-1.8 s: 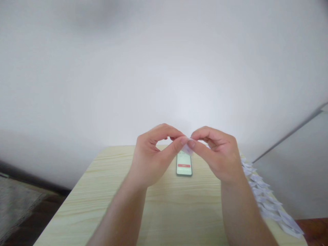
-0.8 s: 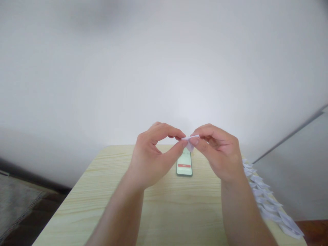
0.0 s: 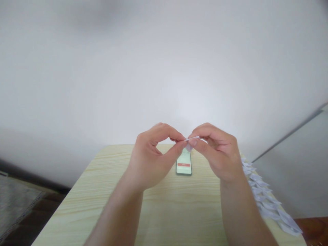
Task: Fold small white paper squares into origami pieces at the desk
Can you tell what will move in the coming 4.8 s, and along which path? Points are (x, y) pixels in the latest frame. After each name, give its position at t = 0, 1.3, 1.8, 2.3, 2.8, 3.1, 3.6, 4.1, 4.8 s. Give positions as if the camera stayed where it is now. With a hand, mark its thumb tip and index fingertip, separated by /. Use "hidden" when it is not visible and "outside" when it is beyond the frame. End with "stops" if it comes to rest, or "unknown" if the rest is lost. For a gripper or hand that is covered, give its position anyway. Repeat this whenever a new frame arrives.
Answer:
small folded white origami paper: (191, 141) (187, 134) (183, 135) (182, 134) (186, 134) (188, 135) (188, 139) (187, 139) (190, 142)
left hand: (185, 143)/(185, 144) (181, 136)/(180, 137) (181, 140)/(182, 140) (181, 138)/(183, 139) (184, 137)/(190, 137) (184, 139)/(188, 136) (176, 142)/(190, 136) (185, 141)/(190, 137) (186, 142)/(191, 143)
right hand: (192, 140)/(191, 142) (191, 139)/(192, 129) (190, 142)/(188, 128) (190, 141)/(189, 127) (189, 140)/(193, 129) (190, 139)/(193, 136) (195, 137)/(196, 128) (192, 138)/(194, 131) (192, 138)/(193, 135)

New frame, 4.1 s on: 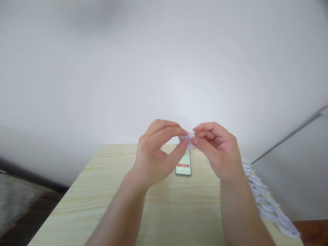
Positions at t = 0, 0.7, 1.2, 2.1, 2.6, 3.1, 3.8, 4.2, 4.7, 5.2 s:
small folded white origami paper: (189, 139) (192, 142) (190, 142) (184, 147) (181, 134) (181, 145) (186, 205) stops
left hand: (186, 142)/(191, 137) (187, 142)/(193, 144) (186, 138)/(185, 143) (187, 140)/(186, 142) (180, 134)/(180, 132) (178, 149)/(177, 147) (186, 214)/(183, 203) (182, 211)/(185, 206) (180, 207)/(181, 206) (182, 203)/(181, 205)
right hand: (194, 139)/(195, 131) (193, 139)/(195, 136) (194, 139)/(197, 137) (186, 144)/(190, 141) (185, 134)/(185, 130) (184, 152)/(184, 145) (192, 212)/(192, 203) (190, 209)/(190, 204) (192, 208)/(190, 207) (190, 201)/(192, 204)

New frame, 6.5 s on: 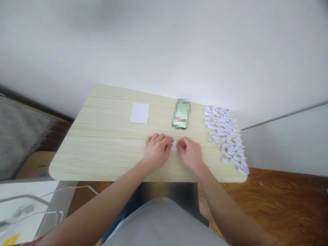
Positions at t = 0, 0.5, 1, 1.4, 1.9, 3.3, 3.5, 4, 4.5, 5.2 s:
left hand: (171, 145)/(173, 143) (169, 144)/(173, 143) (170, 144)/(175, 143) (171, 144)/(175, 143) (172, 145)/(173, 145) (171, 152)/(172, 152) (171, 149)/(171, 150) (170, 148)/(169, 148) stops
right hand: (179, 146)/(179, 145) (180, 146)/(178, 146) (178, 145)/(179, 146) (177, 145)/(180, 146) (178, 147)/(180, 148) (179, 153)/(177, 152) (179, 149)/(179, 150) (177, 148)/(179, 149) stops

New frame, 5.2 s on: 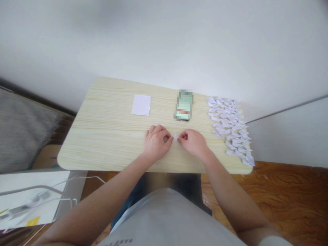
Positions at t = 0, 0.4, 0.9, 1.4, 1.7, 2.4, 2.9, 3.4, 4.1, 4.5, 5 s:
small folded white origami paper: (176, 137) (176, 137) (176, 138) (176, 139) (176, 139) (182, 132) (206, 66) (196, 47) (199, 53) (199, 56) (199, 57)
left hand: (172, 137)/(170, 139) (172, 138)/(172, 138) (172, 138)/(172, 138) (172, 139)/(177, 135) (172, 139)/(177, 137) (180, 131)/(179, 130) (211, 49)/(201, 52) (194, 26)/(187, 38) (204, 33)/(191, 44) (202, 38)/(192, 49) (203, 38)/(197, 45)
right hand: (179, 138)/(182, 140) (180, 138)/(181, 140) (180, 139)/(179, 139) (180, 140)/(180, 138) (181, 140)/(182, 138) (188, 133)/(186, 130) (231, 56)/(236, 40) (206, 46)/(209, 34) (205, 58)/(203, 47) (202, 59)/(201, 49) (202, 58)/(199, 60)

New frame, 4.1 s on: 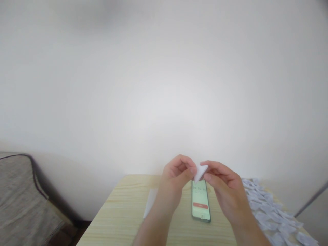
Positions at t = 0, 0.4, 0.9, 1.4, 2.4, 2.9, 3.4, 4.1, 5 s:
small folded white origami paper: (200, 172) (200, 172) (201, 171) (202, 168) (199, 168) (201, 167) (203, 176) (203, 178) (203, 173)
left hand: (199, 167)/(194, 169) (199, 167)/(195, 170) (200, 167)/(198, 166) (203, 168)/(200, 166) (200, 167)/(197, 169) (200, 169)/(198, 169) (201, 177)/(203, 178) (199, 177)/(204, 180) (198, 170)/(199, 172)
right hand: (204, 172)/(201, 164) (203, 173)/(200, 166) (203, 170)/(202, 168) (206, 168)/(204, 174) (203, 173)/(200, 178) (204, 172)/(203, 179) (206, 176)/(205, 177) (207, 177)/(204, 178) (204, 182)/(202, 174)

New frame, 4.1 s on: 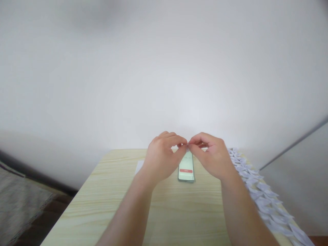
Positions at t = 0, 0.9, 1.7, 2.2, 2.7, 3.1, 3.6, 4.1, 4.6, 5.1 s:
small folded white origami paper: (188, 146) (188, 141) (190, 140) (189, 139) (188, 137) (188, 136) (187, 137) (189, 139) stops
left hand: (184, 146)/(188, 148) (183, 138)/(184, 140) (184, 138)/(182, 138) (186, 142)/(183, 139) (184, 141)/(183, 136) (184, 140)/(184, 135) (185, 142)/(184, 138) (185, 142)/(184, 140) (186, 142)/(185, 146) (186, 142)/(183, 148)
right hand: (192, 145)/(189, 146) (188, 148)/(187, 142) (193, 142)/(196, 141) (188, 144)/(188, 144) (195, 139)/(192, 134) (192, 140)/(191, 133) (195, 138)/(192, 135) (191, 143)/(190, 142) stops

